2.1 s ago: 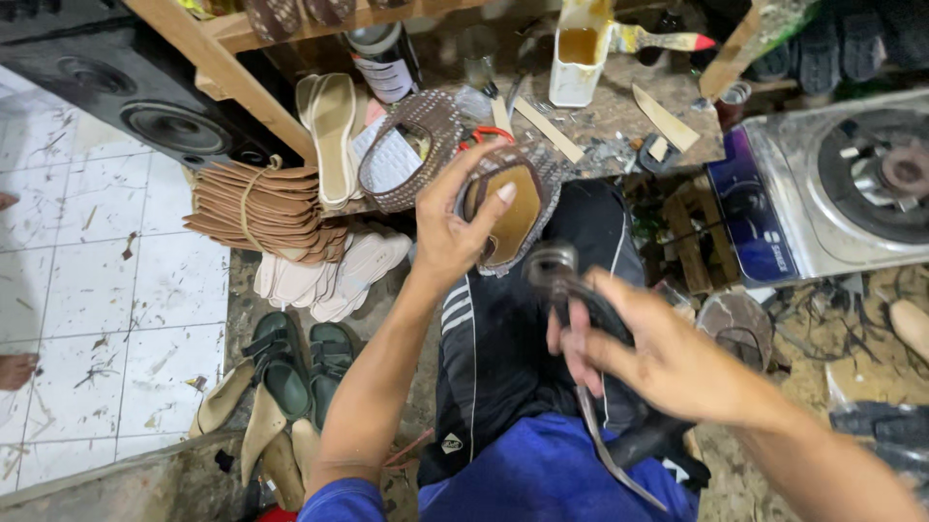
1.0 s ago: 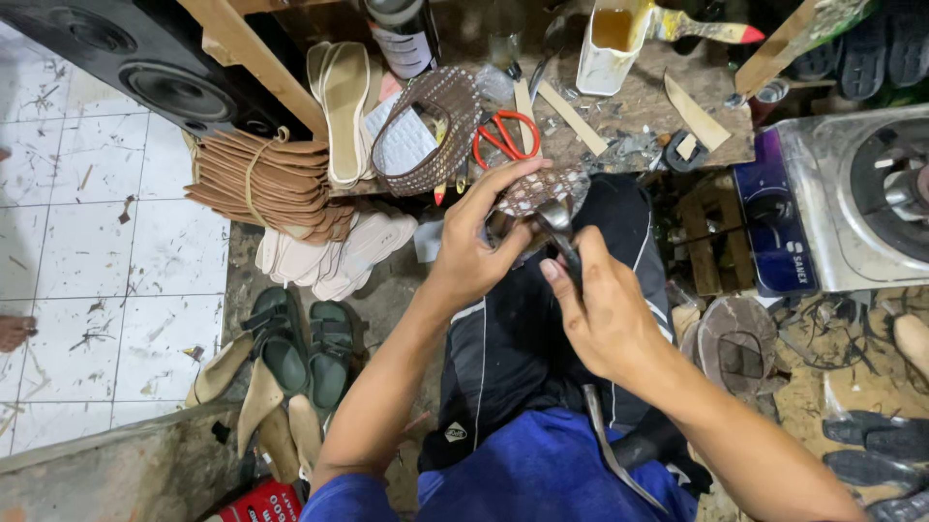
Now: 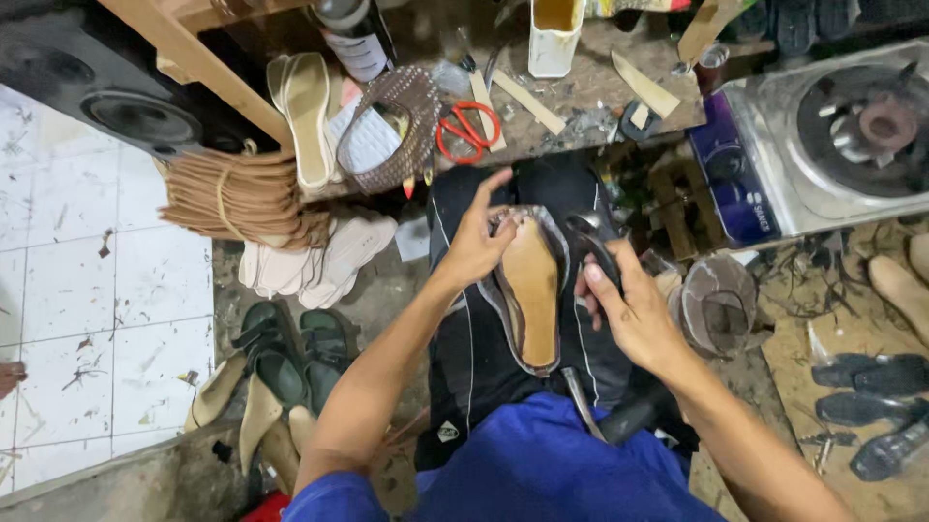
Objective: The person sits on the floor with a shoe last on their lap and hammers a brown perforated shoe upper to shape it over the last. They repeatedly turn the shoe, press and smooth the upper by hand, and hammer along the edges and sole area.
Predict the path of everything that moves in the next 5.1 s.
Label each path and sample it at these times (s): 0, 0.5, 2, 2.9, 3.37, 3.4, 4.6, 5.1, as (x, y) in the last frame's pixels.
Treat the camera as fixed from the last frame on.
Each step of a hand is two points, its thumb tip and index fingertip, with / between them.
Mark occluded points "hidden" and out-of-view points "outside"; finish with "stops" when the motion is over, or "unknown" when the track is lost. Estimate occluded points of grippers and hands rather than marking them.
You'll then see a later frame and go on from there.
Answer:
shoe last with brown perforated upper: (531, 287) (541, 298) (501, 223) (483, 234) (496, 270) (506, 284) (554, 379) (558, 382)
metal lasting pincers: (599, 258) (652, 289) (613, 419) stops
left hand: (525, 221)/(513, 164) (540, 269)/(538, 222) (488, 226)/(476, 197) (456, 216)/(468, 206) (478, 277)/(468, 247) (486, 293)/(474, 258) (496, 343)/(492, 352) (501, 342)/(497, 354)
right hand: (592, 271)/(592, 275) (621, 274)/(606, 278) (595, 302)/(586, 244) (508, 306)/(529, 254) (560, 321)/(561, 268) (572, 313)/(569, 264) (605, 334)/(614, 338) (608, 336)/(620, 344)

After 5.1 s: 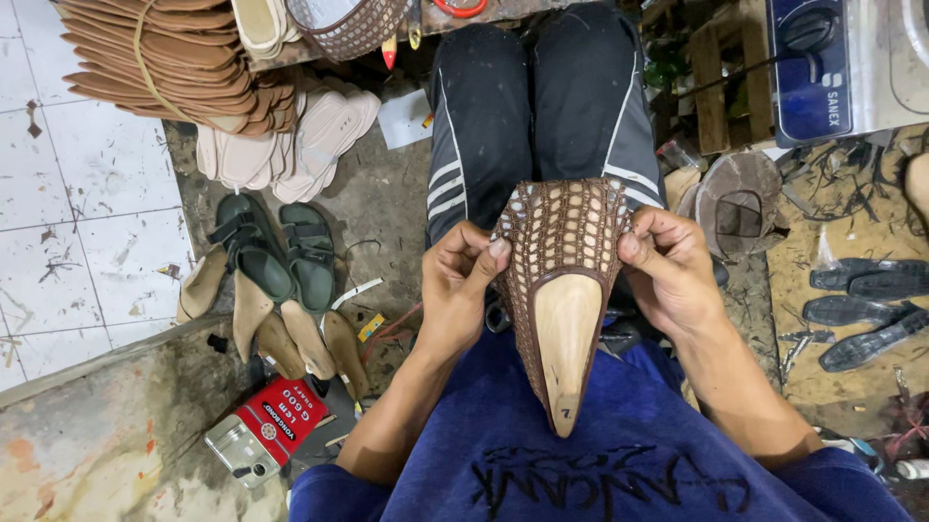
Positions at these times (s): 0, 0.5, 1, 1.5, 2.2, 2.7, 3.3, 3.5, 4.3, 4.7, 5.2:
shoe last with brown perforated upper: (563, 290) (564, 288) (562, 288) (563, 286) (565, 409) (564, 402) (568, 437) (571, 428) (520, 96) (517, 84) (516, 103)
metal lasting pincers: (621, 334) (621, 334) (621, 334) (621, 334) (621, 334) (621, 334) hidden hidden (528, 320) (629, 157) (624, 132)
left hand: (501, 245)/(497, 258) (505, 242)/(496, 255) (506, 241)/(497, 251) (508, 238)/(498, 248) (498, 398)/(495, 391) (505, 452)/(516, 444) (512, 407)/(522, 395) (512, 425)/(522, 409) (595, 122)/(590, 98) (569, 80)/(577, 11) (559, 114)/(581, 59)
right hand: (626, 240)/(638, 248) (625, 235)/(632, 241) (620, 232)/(623, 239) (619, 230)/(618, 232) (654, 414)/(659, 406) (648, 482)/(651, 467) (659, 476)/(642, 453) (660, 460)/(629, 438) (529, 335)/(544, 312) (600, 181)/(615, 168) (602, 176)/(615, 153)

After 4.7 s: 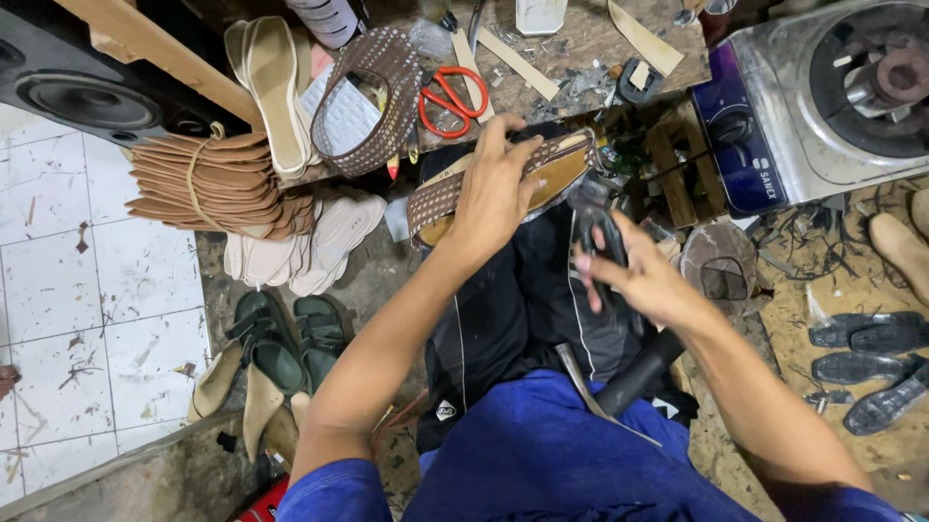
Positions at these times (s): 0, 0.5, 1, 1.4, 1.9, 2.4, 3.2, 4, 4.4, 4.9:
shoe last with brown perforated upper: (496, 188) (497, 203) (498, 198) (495, 199) (507, 189) (507, 169) (491, 172) (499, 172) (499, 168) (496, 154)
metal lasting pincers: (595, 239) (584, 221) (575, 213) (585, 202) (614, 188) (595, 199) (522, 261) (490, 244) (484, 241) (491, 210)
left hand: (539, 183)/(537, 134) (534, 209)/(545, 167) (539, 199)/(543, 152) (549, 176)/(548, 148) (554, 197)/(551, 140) (555, 163)/(540, 97) (451, 230)/(437, 195) (454, 223)/(443, 196) (454, 225)/(449, 182) (450, 194)/(443, 162)
right hand: (577, 261)/(589, 248) (576, 256)/(585, 237) (569, 234)/(585, 217) (577, 232)/(595, 220) (578, 201)/(584, 193) (592, 192)/(573, 185) (517, 282)/(515, 266) (484, 255)/(499, 243) (484, 261)/(496, 244) (489, 223)/(504, 212)

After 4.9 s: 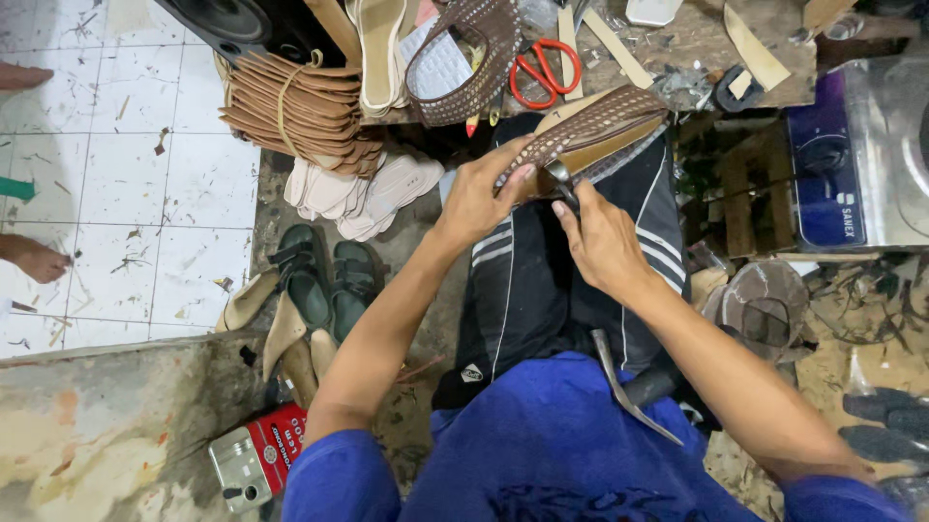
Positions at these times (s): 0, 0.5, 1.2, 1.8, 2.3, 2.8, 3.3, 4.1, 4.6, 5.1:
shoe last with brown perforated upper: (584, 139) (574, 131) (596, 203) (566, 187) (582, 203) (553, 172) (540, 158) (520, 175) (636, 163) (622, 180)
metal lasting pincers: (568, 191) (538, 196) (539, 321) (539, 321) (539, 321) (539, 321) (539, 321) (530, 313) (576, 296) (768, 153)
left hand: (527, 170)/(528, 136) (512, 186)/(524, 129) (507, 225)/(526, 192) (559, 215)/(556, 175) (567, 235)/(567, 187) (533, 175)/(548, 160) (506, 132)/(532, 126) (492, 112)/(494, 85) (669, 163)/(666, 117) (677, 180)/(693, 128)
right hand: (558, 207)/(575, 199) (535, 217)/(552, 206) (631, 189)/(629, 157) (655, 216)/(652, 208) (654, 227)/(650, 223) (655, 211)/(650, 209) (652, 196)/(649, 194) (551, 313)/(541, 257) (557, 309)/(556, 299) (692, 163)/(724, 157)

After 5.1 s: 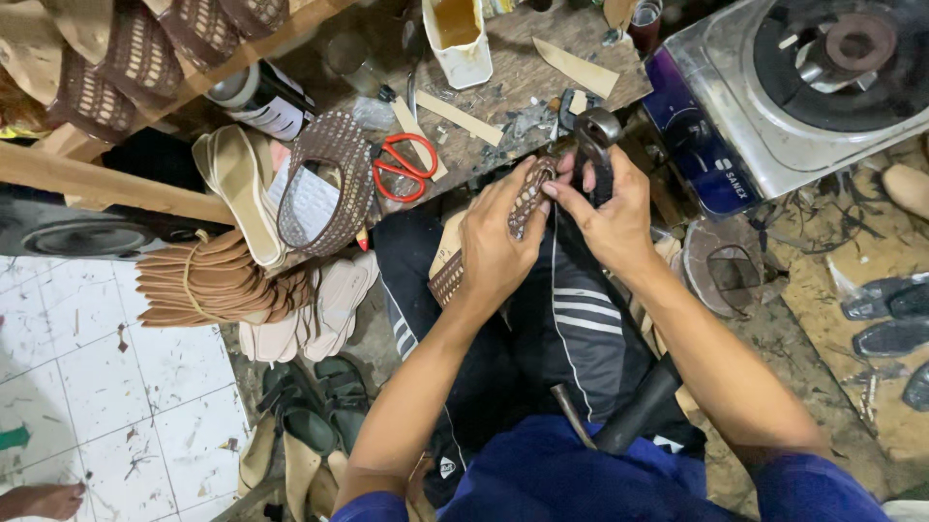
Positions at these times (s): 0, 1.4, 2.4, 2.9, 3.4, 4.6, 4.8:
shoe last with brown perforated upper: (496, 225) (501, 223) (504, 217) (509, 227) (515, 240) (506, 262) (504, 262)
metal lasting pincers: (598, 160) (584, 210) (582, 194) (576, 196) (574, 207) (568, 212) (577, 216)
left hand: (544, 204)/(531, 157) (539, 198)/(537, 154) (542, 181)/(541, 142) (533, 181)/(538, 151) (530, 187)/(538, 158) (529, 192)/(542, 170) (525, 196)/(538, 175)
right hand: (550, 183)/(573, 168) (591, 223)/(603, 193) (598, 207)/(605, 182) (583, 213)/(600, 193) (568, 221)/(593, 204) (561, 238)/(581, 222) (562, 230)/(568, 235)

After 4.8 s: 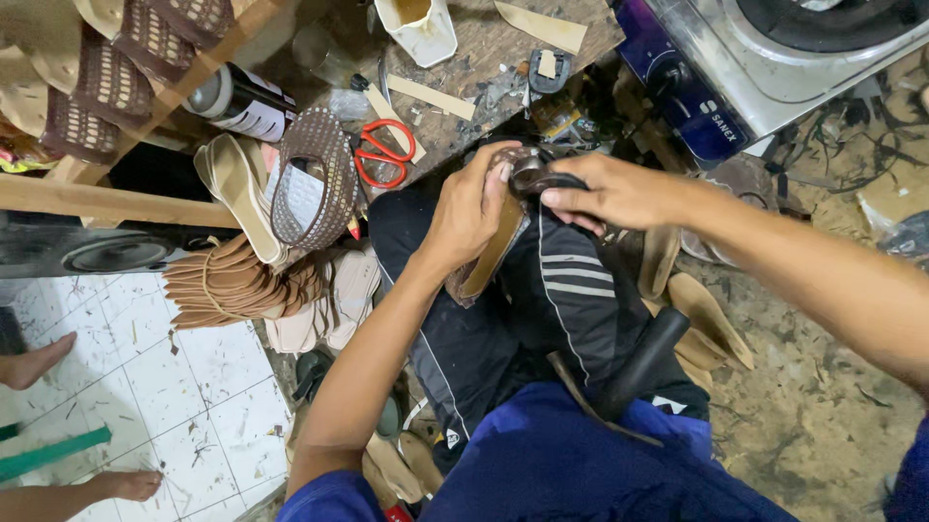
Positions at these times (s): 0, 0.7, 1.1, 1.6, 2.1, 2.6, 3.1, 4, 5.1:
shoe last with brown perforated upper: (489, 236) (487, 235) (490, 225) (508, 244) (520, 249) (529, 265) (527, 262) (533, 266) (538, 265)
metal lasting pincers: (555, 181) (548, 188) (532, 396) stops
black-handled cobbler hammer: (636, 368) (636, 368) (628, 378) (686, 251) (585, 258) (529, 193) (564, 209) (558, 242) (601, 212)
left hand: (502, 167)/(514, 144) (513, 165)/(523, 148) (462, 150)/(478, 138) (479, 187)/(492, 164) (513, 213)/(504, 178) (516, 217)/(502, 184) (517, 207)/(498, 172) (441, 177)/(515, 162) (524, 213)/(507, 175)
right hand: (543, 198)/(553, 202) (538, 205)/(536, 190) (621, 380)/(594, 330) (719, 277)/(701, 241) (533, 250)/(537, 229) (532, 222)/(544, 195) (541, 208)/(549, 204) (554, 266)/(568, 228) (573, 228)/(568, 192)

